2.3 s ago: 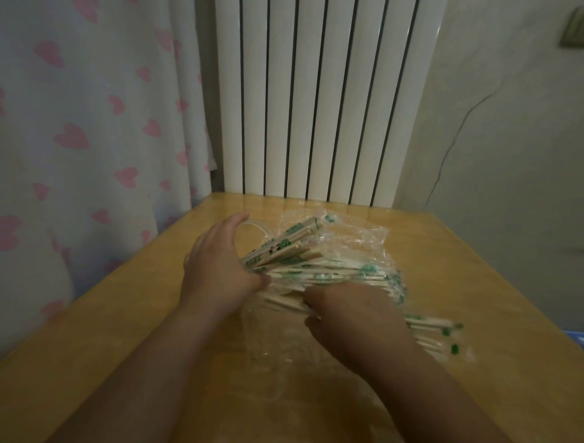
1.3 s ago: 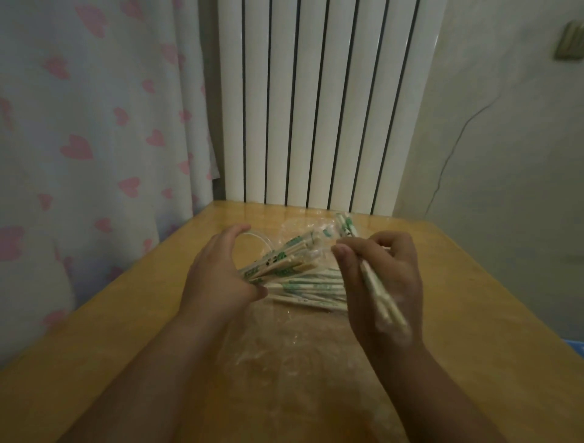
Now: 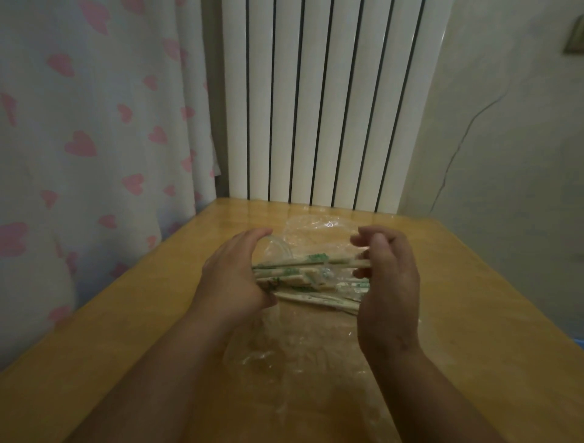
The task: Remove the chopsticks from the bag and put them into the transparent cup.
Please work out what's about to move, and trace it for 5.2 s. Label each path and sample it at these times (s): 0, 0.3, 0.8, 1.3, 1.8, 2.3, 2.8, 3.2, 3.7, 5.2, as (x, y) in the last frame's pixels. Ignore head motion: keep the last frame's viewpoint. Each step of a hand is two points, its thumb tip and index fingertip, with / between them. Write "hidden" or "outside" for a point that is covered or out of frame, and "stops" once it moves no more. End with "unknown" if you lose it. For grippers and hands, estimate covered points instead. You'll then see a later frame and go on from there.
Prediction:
transparent plastic cup: (263, 263) (263, 264) (253, 254) (253, 254) (251, 254) (252, 254) (253, 253) (253, 253) (253, 254) (261, 266)
bunch of wrapped chopsticks: (306, 263) (287, 266) hidden hidden hidden hidden hidden hidden hidden hidden
bunch of wrapped chopsticks: hidden hidden hidden (340, 306) (340, 315) (346, 332) (365, 328) (349, 298) (349, 279) (354, 264)
left hand: (283, 298)/(273, 225) (284, 299)/(275, 225) (279, 285)/(253, 217) (279, 286)/(253, 217) (279, 285)/(252, 218) (279, 285)/(253, 217) (279, 286)/(253, 217) (279, 284)/(255, 218) (274, 275)/(255, 219) (277, 305)/(274, 230)
right hand: (372, 238)/(354, 234) (347, 247)/(316, 240) (333, 302)/(321, 308) (309, 346)/(306, 325) (317, 316)/(314, 308) (308, 317)/(311, 319) (310, 318)/(321, 323) (311, 299)/(326, 304) (331, 248)/(348, 253) (332, 242)/(325, 248)

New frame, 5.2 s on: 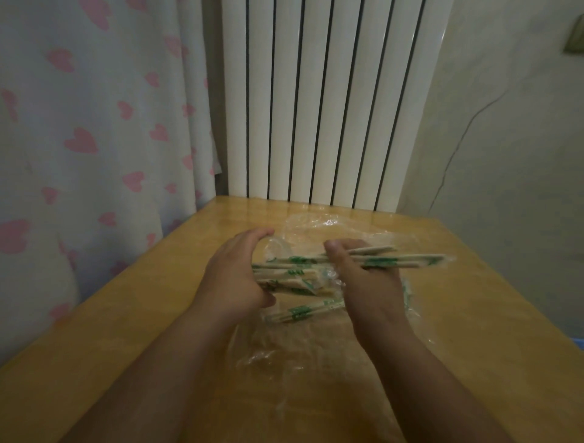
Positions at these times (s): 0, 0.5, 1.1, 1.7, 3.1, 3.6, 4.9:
transparent plastic cup: (261, 263) (263, 263) (261, 262) (257, 258) (254, 253) stops
bunch of wrapped chopsticks: (354, 261) (321, 261) (301, 254) (287, 256) (284, 249) stops
left hand: (278, 302)/(274, 227) (279, 303)/(278, 228) (279, 298)/(274, 225) (278, 295)/(269, 222) (278, 288)/(258, 218) stops
right hand: (333, 239)/(325, 245) (324, 246)/(322, 246) (376, 238)/(347, 233) (364, 240)/(342, 245) (315, 317)/(314, 280) (334, 311)/(325, 309) (321, 306)/(310, 301)

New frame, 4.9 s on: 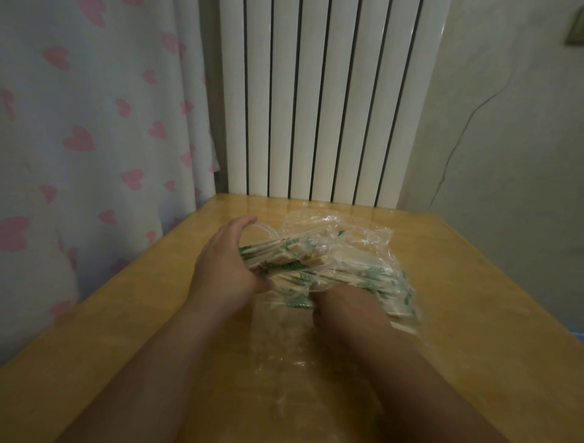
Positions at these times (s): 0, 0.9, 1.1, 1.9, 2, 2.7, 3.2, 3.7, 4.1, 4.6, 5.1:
bunch of wrapped chopsticks: (345, 306) (343, 273) (344, 266) (378, 243) (366, 245) (313, 257) (290, 255) (284, 249) (278, 243) stops
bunch of wrapped chopsticks: hidden hidden hidden hidden hidden hidden hidden hidden hidden (337, 294) (339, 307)
left hand: (277, 284)/(256, 213) (266, 275)/(253, 214) (273, 280)/(253, 214) (275, 288)/(257, 215) (276, 292)/(262, 220) (279, 297)/(272, 225) (280, 296)/(272, 225) (277, 288)/(260, 220) (277, 283)/(255, 217) stops
right hand: (321, 302)/(310, 298) (313, 272)/(330, 269) (330, 259)/(340, 247) (365, 219)/(351, 227) (350, 223)/(337, 233) (348, 228)/(359, 228) (348, 231)/(324, 233) (360, 236)/(330, 226) (321, 302)/(314, 314) (311, 334)/(308, 305) (334, 305)/(326, 303)

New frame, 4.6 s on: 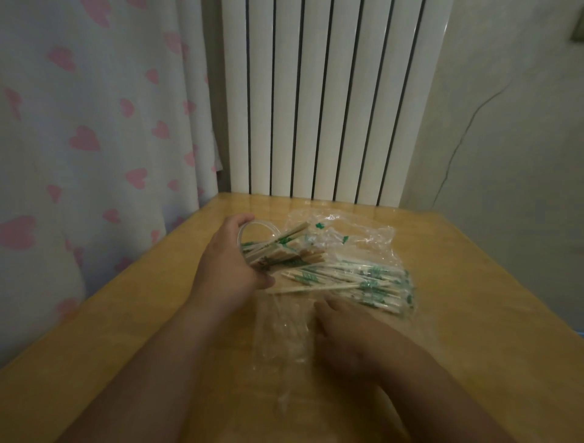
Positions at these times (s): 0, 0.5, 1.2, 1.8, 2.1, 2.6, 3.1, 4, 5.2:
transparent plastic cup: (253, 247) (252, 247) (253, 246) (253, 245) (253, 246) (255, 248) (255, 250) (265, 258) (264, 257)
bunch of wrapped chopsticks: (339, 292) (342, 305) (342, 324) (365, 303) (363, 268) (364, 248) (368, 254) (356, 245) (297, 257)
left hand: (279, 279)/(254, 215) (279, 280)/(255, 215) (279, 279)/(256, 215) (279, 278)/(255, 214) (272, 275)/(253, 210) (276, 282)/(258, 214) (277, 285)/(261, 216) (282, 295)/(276, 222) (282, 295)/(276, 222)
right hand: (313, 331)/(311, 303) (337, 303)/(328, 301) (308, 318)/(310, 315) (303, 294)/(313, 290) (324, 269)/(337, 270) (343, 241)/(352, 228) (328, 238)/(339, 229) (335, 222)/(330, 228) (329, 236)/(305, 235)

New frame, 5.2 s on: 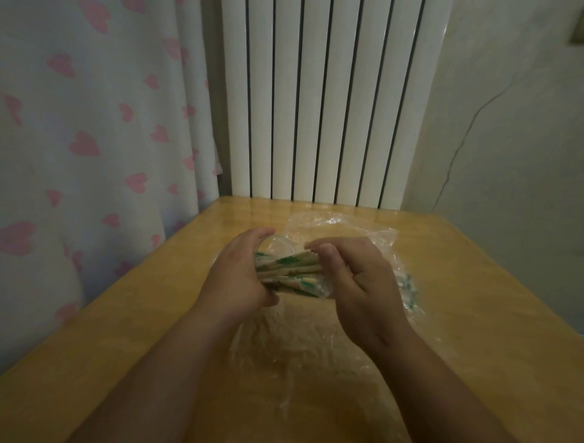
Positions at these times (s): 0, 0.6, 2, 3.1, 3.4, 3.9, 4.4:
transparent plastic cup: (265, 262) (259, 256) (252, 250) stops
bunch of wrapped chopsticks: (297, 263) (287, 252) (279, 241) (281, 241) (280, 240) (280, 239) hidden
bunch of wrapped chopsticks: hidden hidden hidden (335, 303) (339, 315) (376, 315) (362, 272)
left hand: (282, 300)/(276, 226) (281, 289)/(262, 219) (276, 283)/(251, 215) (279, 283)/(254, 216) (277, 282)/(253, 215) (277, 282)/(253, 216) (277, 276)/(255, 216)
right hand: (328, 241)/(305, 240) (347, 244)/(336, 213) (333, 292)/(333, 263) (315, 310)/(313, 294) (310, 315)/(312, 309) (314, 305)/(327, 310) (330, 269)/(341, 266)

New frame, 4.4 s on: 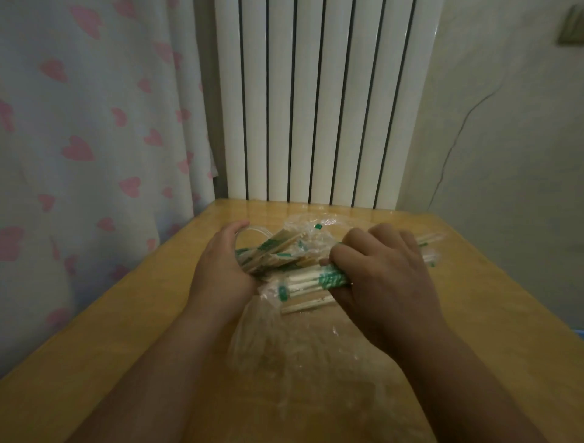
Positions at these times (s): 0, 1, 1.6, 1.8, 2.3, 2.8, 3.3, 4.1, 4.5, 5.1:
transparent plastic cup: (250, 252) (258, 263) (260, 263) (258, 263) (255, 259) (251, 255) stops
bunch of wrapped chopsticks: (356, 272) (348, 251) (304, 263) (295, 257) (291, 256) (284, 245) stops
bunch of wrapped chopsticks: hidden hidden hidden hidden hidden hidden hidden (340, 291) (339, 295) (346, 321)
left hand: (273, 278)/(250, 219) (275, 301)/(268, 229) (274, 301)/(271, 229) (275, 299)/(269, 228) (276, 295)/(262, 224) (274, 288)/(253, 221) stops
right hand: (324, 270)/(336, 267) (342, 231)/(329, 241) (319, 241)/(323, 246) (359, 236)/(342, 227) (361, 238)/(342, 230) (323, 320)/(315, 336) (323, 321)/(320, 281) (349, 302)/(340, 274) (346, 304)/(338, 299) (313, 317)/(307, 313)

